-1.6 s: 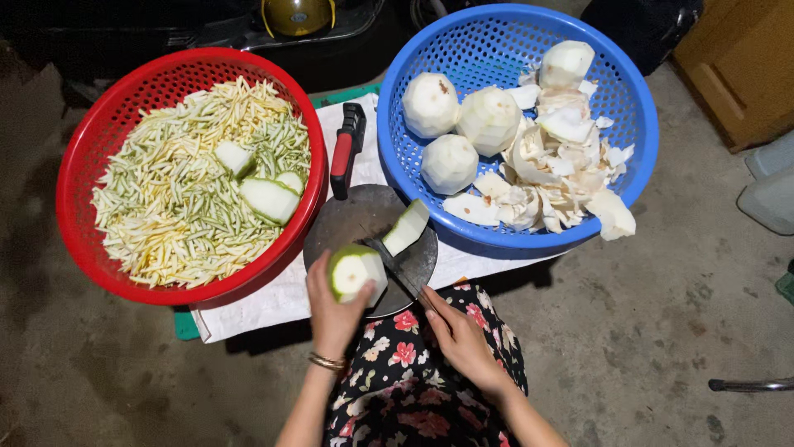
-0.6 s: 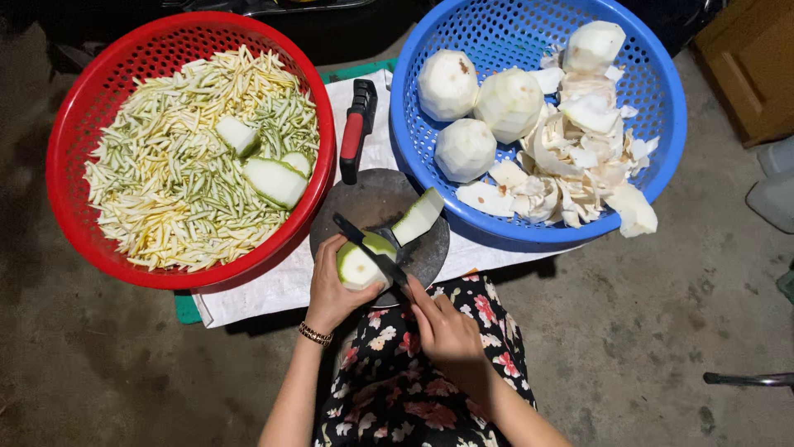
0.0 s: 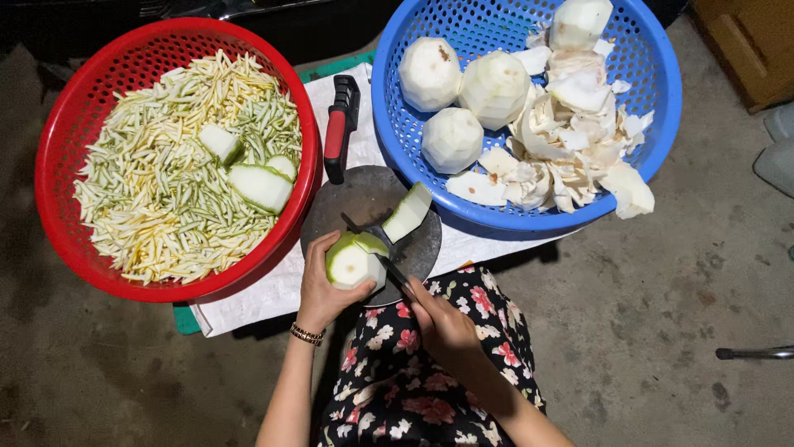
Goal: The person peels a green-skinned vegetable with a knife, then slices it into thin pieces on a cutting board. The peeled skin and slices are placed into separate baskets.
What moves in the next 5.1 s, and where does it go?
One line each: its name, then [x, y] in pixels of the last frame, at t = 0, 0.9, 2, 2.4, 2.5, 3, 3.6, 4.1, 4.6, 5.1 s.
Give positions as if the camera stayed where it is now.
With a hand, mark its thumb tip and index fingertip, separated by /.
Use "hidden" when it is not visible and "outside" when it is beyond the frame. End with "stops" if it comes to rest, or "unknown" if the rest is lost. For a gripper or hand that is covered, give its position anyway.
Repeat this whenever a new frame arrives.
black-bladed knife: [386, 261] [394, 277] [466, 239] [465, 238] [462, 237] [432, 244] [393, 272] [394, 276] [398, 282] [401, 285]
long strip of rind: [408, 212] [408, 212] [414, 190] [403, 163] [389, 158] [237, 165] [227, 219] stops
curved green piece of rind: hidden [371, 233] [403, 189] [347, 179] [331, 176] [235, 159] [234, 171] stops
left hand: [373, 283]/[337, 235] [370, 286]/[337, 240] [426, 223]/[393, 154] [402, 198]/[394, 174] [387, 194]/[381, 179] [261, 174]/[216, 134] [367, 261]/[330, 230] [367, 264]/[329, 237] [364, 268]/[330, 243] [361, 271]/[331, 244]
right hand: [418, 308]/[414, 279] [413, 303]/[405, 288] [481, 295]/[481, 271] [481, 293]/[481, 271] [479, 293]/[479, 270] [455, 298]/[452, 276] [447, 321]/[437, 290] [447, 325]/[433, 290] [441, 327]/[431, 300] [434, 333]/[431, 303]

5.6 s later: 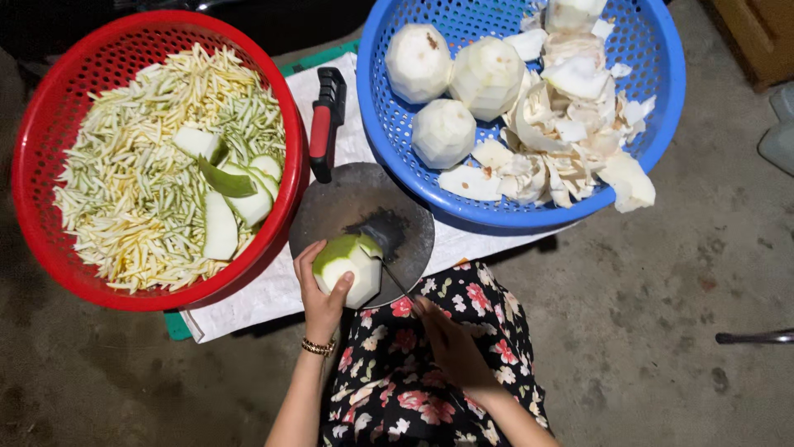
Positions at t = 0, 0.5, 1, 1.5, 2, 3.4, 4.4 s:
black-bladed knife: [397, 284] [388, 247] [456, 217] [454, 222] [398, 267] [393, 278] [403, 275]
round green-skinned fruit with white pith: [349, 269] [347, 267] [353, 263] stops
broad strip of rind: [370, 247] [370, 247] [417, 237] [285, 158] [248, 136] stops
left hand: [351, 273]/[324, 245] [347, 271]/[332, 236] [407, 225]/[397, 192] [256, 156]/[249, 147] [359, 252]/[318, 228] [351, 257]/[326, 230] [346, 257]/[327, 230]
right hand: [427, 322]/[421, 302] [419, 281]/[414, 263] [473, 278]/[463, 259] [473, 280]/[462, 265] [442, 310]/[437, 282] [438, 324]/[429, 299] [434, 307]/[429, 287]

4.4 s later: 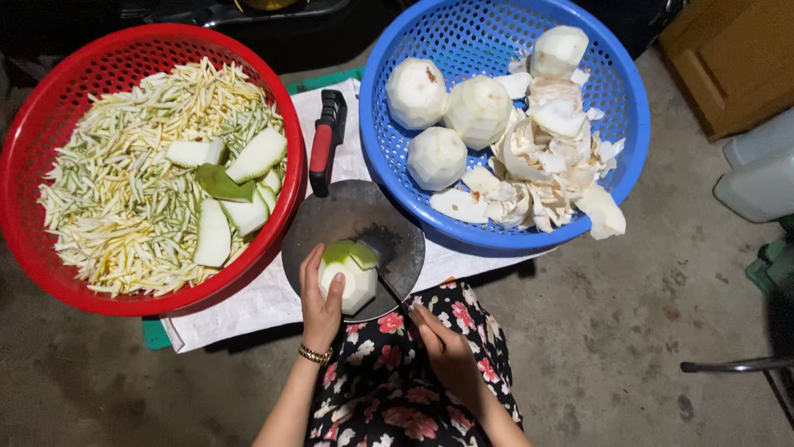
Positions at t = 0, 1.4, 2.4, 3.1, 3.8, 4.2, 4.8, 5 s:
black-bladed knife: [393, 293] [440, 231] [393, 280] [385, 289] [385, 284] [379, 272] [390, 285] [383, 280]
round green-skinned fruit with white pith: [349, 276] [349, 274] [349, 266] [356, 260] [354, 270] [349, 271] [344, 273] [343, 275]
broad strip of rind: [365, 256] [408, 231] [270, 160] stops
left hand: [340, 273]/[322, 246] [399, 252]/[390, 226] [357, 277]/[304, 245] [372, 288]/[324, 241] [366, 294]/[335, 250] [362, 293]/[334, 247] [358, 297]/[332, 249] [356, 300]/[333, 253]
right hand: [423, 326]/[418, 306] [454, 285]/[445, 267] [430, 321]/[428, 296] [438, 342]/[429, 310] [422, 329]/[417, 299] [411, 309]/[407, 284] [416, 315]/[406, 301] [407, 306]/[395, 294]

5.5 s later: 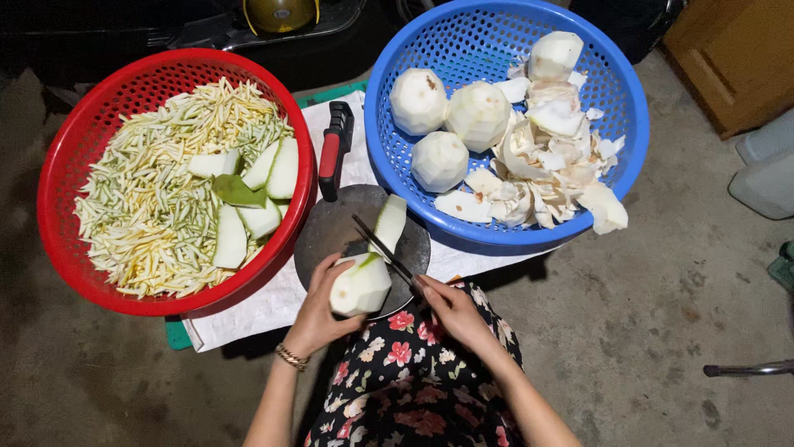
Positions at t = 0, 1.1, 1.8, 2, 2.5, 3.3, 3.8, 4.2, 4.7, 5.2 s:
black-bladed knife: [390, 256] [381, 277] [387, 291] [378, 285] [371, 272] [411, 218] [469, 216] [464, 230] [422, 251] [426, 262]
round green-skinned fruit with white pith: [360, 286] [361, 287] [353, 302] [350, 307] [335, 310] [365, 262] [356, 263] [356, 263] [356, 263] [360, 243]
thick strip of rind: [390, 225] [390, 225] [390, 225] [390, 225] [390, 225] [390, 225] [380, 203] [379, 191] [209, 203] [209, 203]
narrow strip of rind: hidden [374, 272] [374, 272] [374, 272] [379, 294] [226, 239] stops
left hand: [364, 320]/[351, 264] [377, 305]/[346, 263] [366, 322]/[335, 281] [363, 328]/[327, 294] [345, 331]/[300, 302] [391, 268]/[359, 228] [411, 215]/[402, 194] [386, 210]/[382, 193] [303, 246]/[273, 207] [370, 273]/[338, 225]
right hand: [425, 288]/[417, 273] [416, 319]/[416, 296] [421, 326]/[417, 305] [410, 316]/[405, 297] [400, 301]/[395, 286] [435, 251]/[429, 233] [474, 269]/[462, 264] [471, 284]/[459, 279] [439, 302]/[435, 298] [444, 315]/[445, 298]

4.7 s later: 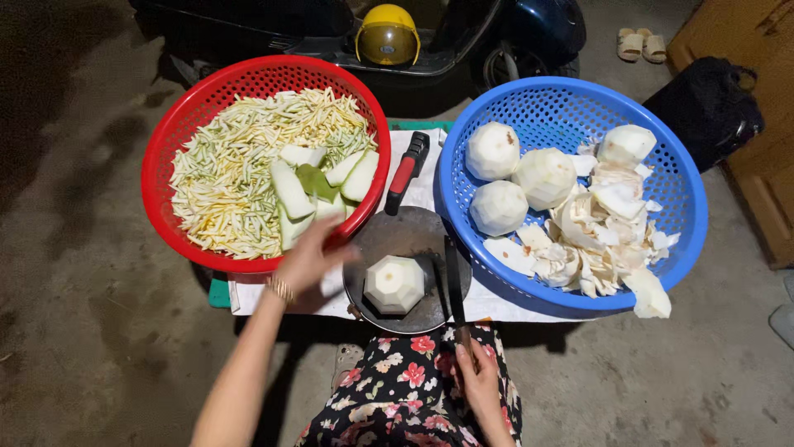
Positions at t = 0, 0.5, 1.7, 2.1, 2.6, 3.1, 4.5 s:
black-bladed knife: [455, 294] [457, 306] [426, 311] [420, 284] [424, 283] [424, 285] [400, 325]
round green-skinned fruit with white pith: [395, 284] [405, 270] [403, 282] [392, 287] [370, 298] [378, 296] [380, 295]
left hand: [356, 257]/[340, 215] [406, 300]/[392, 248] [401, 308]/[397, 260] [400, 313]/[384, 266] [384, 325]/[349, 279] [397, 324]/[367, 266] [388, 328]/[363, 265]
right hand: [460, 349]/[455, 343] [462, 363]/[466, 347] [437, 360]/[441, 351] [433, 329]/[438, 324] [436, 329]/[442, 323] [441, 329]/[447, 327] [429, 384]/[434, 352]

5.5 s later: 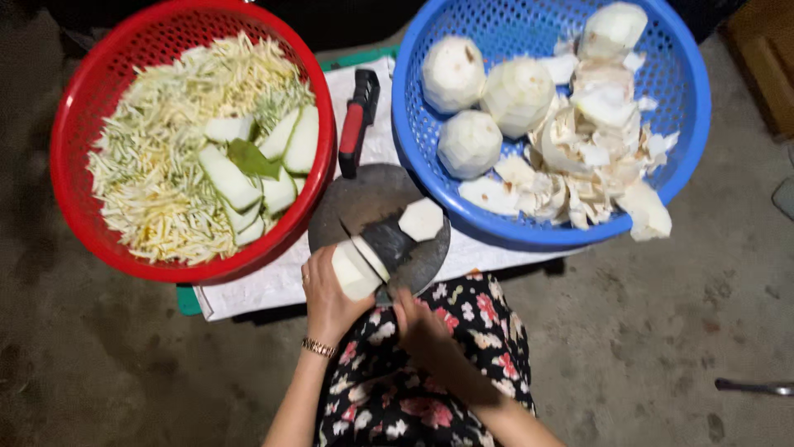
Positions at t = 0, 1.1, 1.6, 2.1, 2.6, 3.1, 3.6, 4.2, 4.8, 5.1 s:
black-bladed knife: [373, 263] [402, 253] [396, 268] [387, 273] [388, 276] [386, 268] [388, 267] [387, 262] stops
round green-skinned fruit with white pith: [355, 269] [351, 249] [362, 247] [363, 249] [362, 253] [363, 252] [359, 257] [355, 261] [352, 265] [346, 273]
left hand: [368, 291]/[334, 245] [373, 280]/[340, 221] [379, 273]/[337, 222] [379, 275]/[343, 227] [386, 274]/[334, 234] [380, 276]/[339, 232] [377, 280]/[342, 234] [372, 286]/[339, 238] [369, 289]/[339, 245] [362, 304]/[331, 254]
right hand: [395, 310]/[398, 298] [427, 297]/[429, 281] [427, 317]/[429, 286] [426, 329]/[427, 293] [426, 337]/[427, 297] [428, 324]/[425, 287] [421, 307]/[422, 280] [417, 302]/[409, 290] [408, 297]/[402, 285] [407, 292]/[402, 277]

